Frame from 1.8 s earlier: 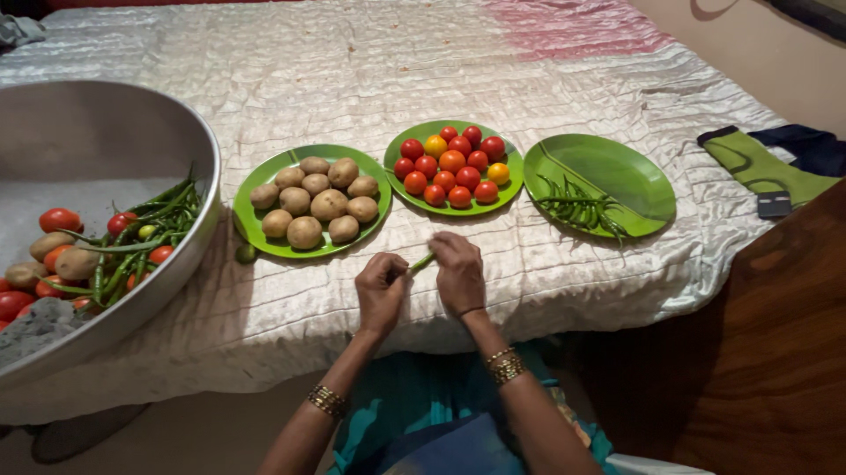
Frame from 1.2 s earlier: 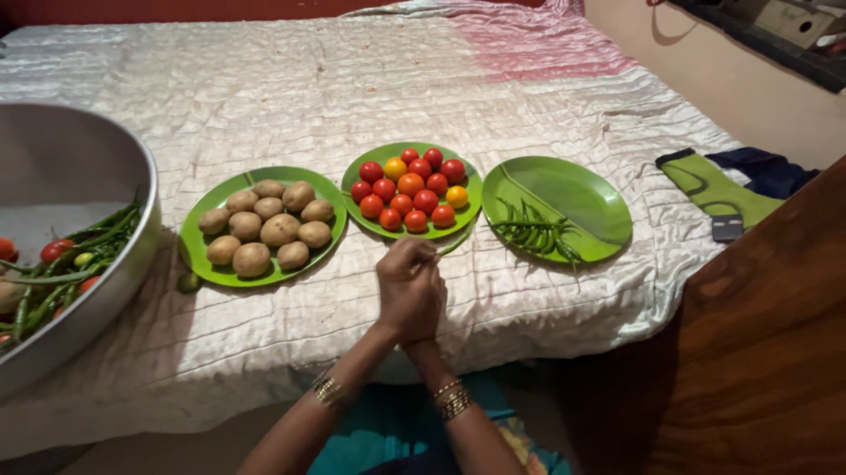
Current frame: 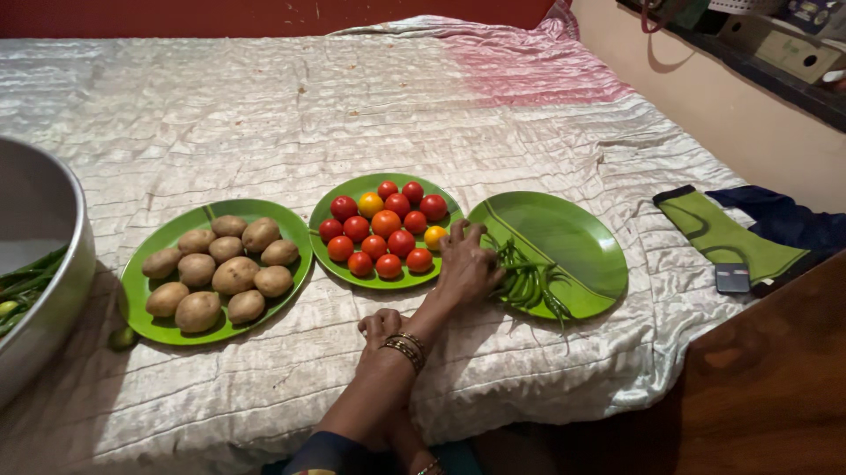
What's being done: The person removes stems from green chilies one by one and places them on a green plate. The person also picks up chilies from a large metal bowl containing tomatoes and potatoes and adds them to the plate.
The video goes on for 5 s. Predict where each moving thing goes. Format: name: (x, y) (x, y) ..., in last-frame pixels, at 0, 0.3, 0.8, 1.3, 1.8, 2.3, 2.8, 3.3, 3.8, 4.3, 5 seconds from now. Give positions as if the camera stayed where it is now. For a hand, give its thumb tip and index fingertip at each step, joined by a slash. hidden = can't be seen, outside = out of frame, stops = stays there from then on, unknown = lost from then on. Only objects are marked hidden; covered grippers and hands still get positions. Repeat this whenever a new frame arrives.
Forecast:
curved green chili: hidden hidden hidden hidden hidden hidden outside outside (334, 355) (337, 339) (334, 337)
left hand: (503, 273)/(495, 264) (485, 240)/(477, 241) (495, 260)/(481, 260) (494, 251)/(481, 252) (375, 265)/(384, 254) outside outside outside (341, 339)/(346, 347) (334, 376)/(325, 352) (322, 373)/(315, 367)
right hand: (363, 340)/(364, 324) (363, 340)/(364, 323) (365, 339)/(365, 324) (365, 340)/(365, 325) (362, 328)/(355, 321) (354, 324)/(347, 319) (358, 334)/(352, 324) (356, 335)/(349, 329) (383, 332)/(369, 326) (383, 334)/(374, 322) (354, 337)/(361, 320)

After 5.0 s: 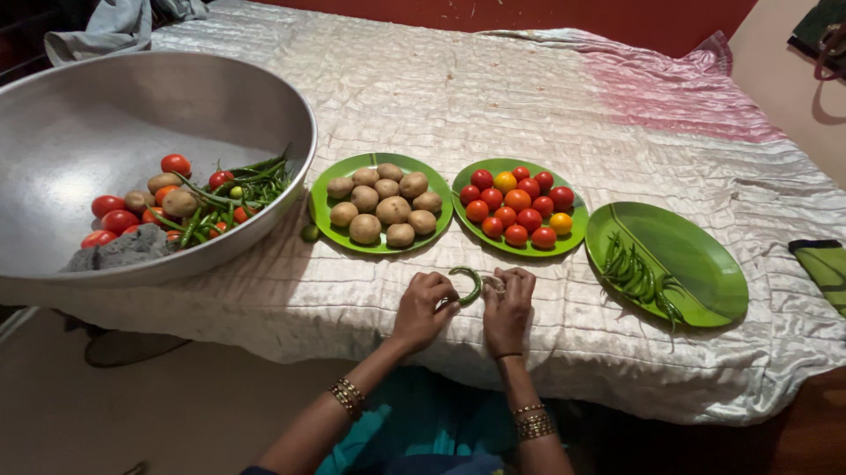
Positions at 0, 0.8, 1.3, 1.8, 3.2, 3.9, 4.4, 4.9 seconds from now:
curved green chili: (475, 281) (464, 273) (458, 289) (449, 296) (456, 270) (452, 267) (458, 278) (455, 265)
small beige cloth: (493, 284) (457, 301) hidden hidden (463, 277) (489, 269) (471, 281) (443, 273)
left hand: (459, 307)/(453, 302) (453, 308)/(449, 303) (453, 306)/(449, 302) (452, 306)/(447, 301) (447, 297)/(441, 295) (434, 273)/(435, 278) (444, 282)/(443, 288) (443, 284)/(445, 279)
right hand: (487, 287)/(496, 274) (460, 304)/(460, 296) (454, 278)/(459, 276) (445, 269)/(447, 265) (465, 279)/(466, 274) (490, 271)/(491, 259) (467, 284)/(465, 270) (453, 295)/(440, 275)

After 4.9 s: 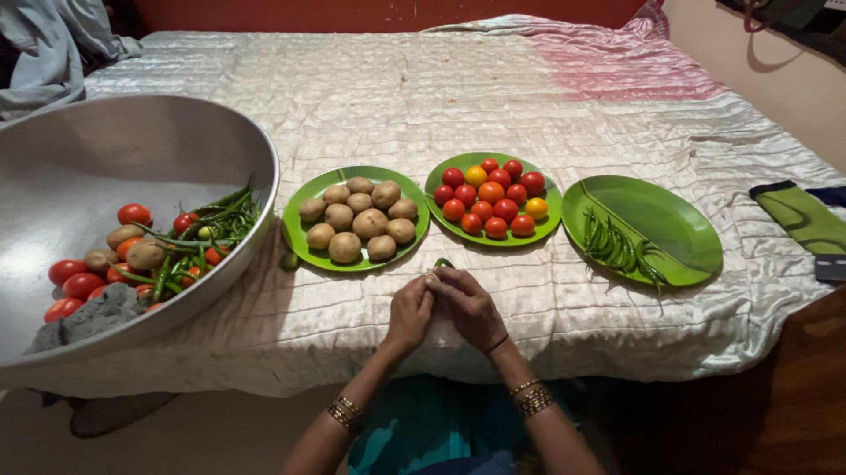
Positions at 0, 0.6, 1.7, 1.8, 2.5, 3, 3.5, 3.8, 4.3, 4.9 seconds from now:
curved green chili: (443, 264) (435, 257) (451, 269) (455, 268) (458, 257) (466, 264) (474, 279) (461, 289) (452, 291) (452, 297)
small beige cloth: (432, 274) (480, 256) (469, 262) (475, 257) (444, 274) (439, 281) (463, 299) (476, 279) (462, 271) (467, 293)
left hand: (433, 285)/(435, 280) (432, 281)/(434, 290) (442, 289)/(439, 289) (445, 291)/(441, 290) (440, 288)/(435, 288) (444, 296)/(435, 296) (443, 296)/(437, 297) (443, 295)/(437, 297) (444, 297)/(437, 299) (449, 299)/(448, 295)
right hand: (446, 295)/(430, 278) (483, 265)/(491, 241) (472, 276)/(471, 254) (482, 275)/(480, 246) (446, 296)/(441, 283) (446, 300)/(440, 283) (451, 319)/(451, 310) (492, 294)/(495, 277) (480, 275)/(474, 253) (480, 291)/(474, 268)

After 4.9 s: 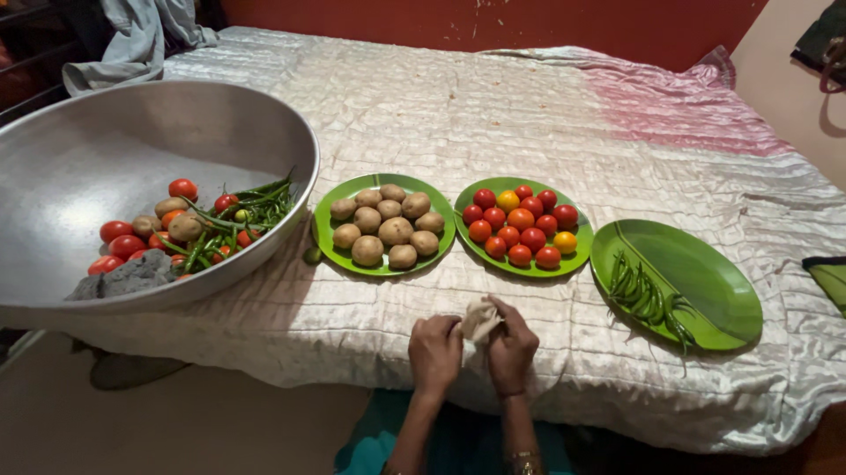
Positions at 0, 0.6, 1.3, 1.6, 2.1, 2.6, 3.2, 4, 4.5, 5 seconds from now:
curved green chili: (464, 322) (476, 304) (485, 322) (491, 295) (486, 304) (481, 313) (491, 307) (496, 307) (489, 313) (486, 314)
small beige cloth: (480, 321) (499, 334) (497, 309) (469, 310) (478, 316) (491, 312) (508, 315) (519, 326) (501, 321) (497, 320)
left hand: (460, 324)/(460, 319) (454, 313)/(456, 304) (489, 329)/(484, 314) (471, 327)/(472, 310) (483, 338)/(483, 324) (481, 321)/(477, 312) stops
right hand: (493, 320)/(491, 297) (524, 342)/(514, 311) (505, 326)/(504, 299) (476, 341)/(464, 314) (489, 340)/(478, 308) (494, 329)/(494, 309) (514, 329)/(512, 308) (525, 333)/(523, 316) (505, 332)/(507, 302) (499, 332)/(500, 302)

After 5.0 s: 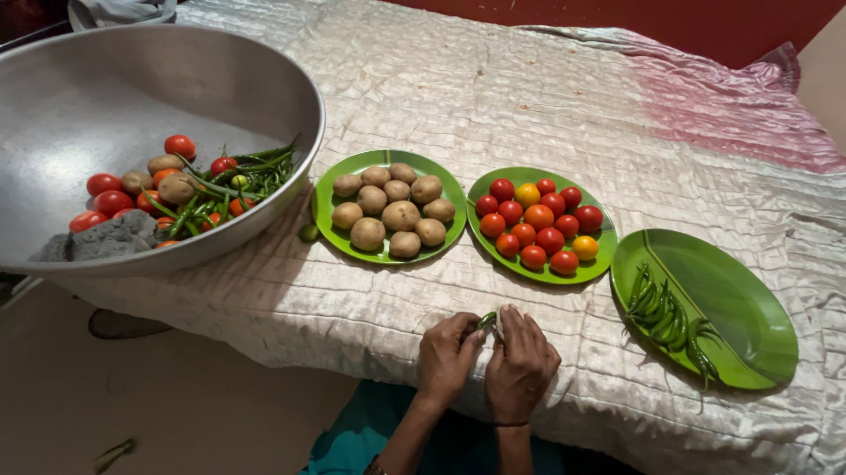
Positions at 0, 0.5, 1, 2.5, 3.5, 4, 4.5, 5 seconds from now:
curved green chili: (488, 319) hidden hidden (602, 301) (629, 267) (621, 263) stops
small beige cloth: (500, 326) hidden hidden hidden hidden hidden (548, 331) (542, 328)
left hand: (483, 330)/(479, 321) (477, 331)/(477, 319) (480, 331)/(479, 320) (606, 307)/(600, 298) (622, 286)/(635, 284) (569, 250)/(586, 239) (265, 174)/(266, 161) (253, 224)/(256, 223)
right hand: (500, 339)/(505, 308) (479, 344)/(478, 314) (483, 338)/(485, 310) (547, 339)/(565, 329) (562, 346)/(564, 329) (558, 335)/(555, 325) (552, 343)/(546, 329) (548, 336)/(542, 326)

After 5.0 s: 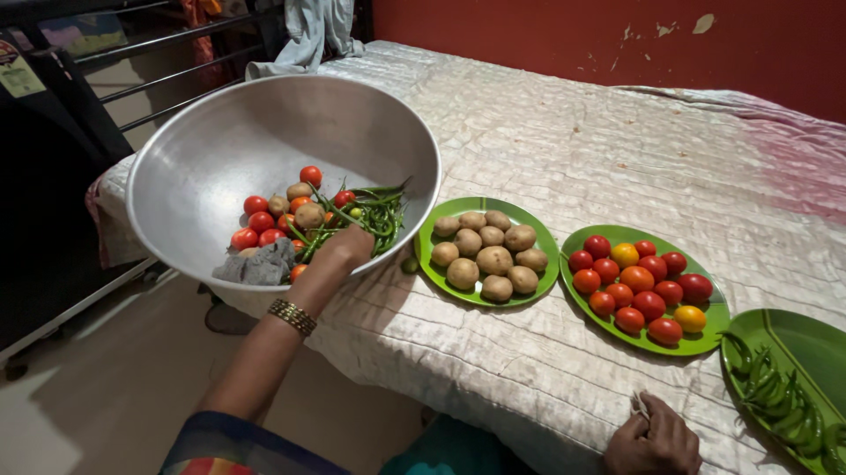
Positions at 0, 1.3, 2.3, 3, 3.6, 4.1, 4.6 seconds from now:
green chili: hidden (346, 218) (360, 190) (332, 162) hidden hidden hidden
left hand: (360, 252)/(361, 251) (378, 247)/(358, 217) (366, 199)/(355, 192) (336, 178)/(330, 183) (380, 273)/(378, 265) (366, 273)/(368, 270) (367, 273)/(371, 273)

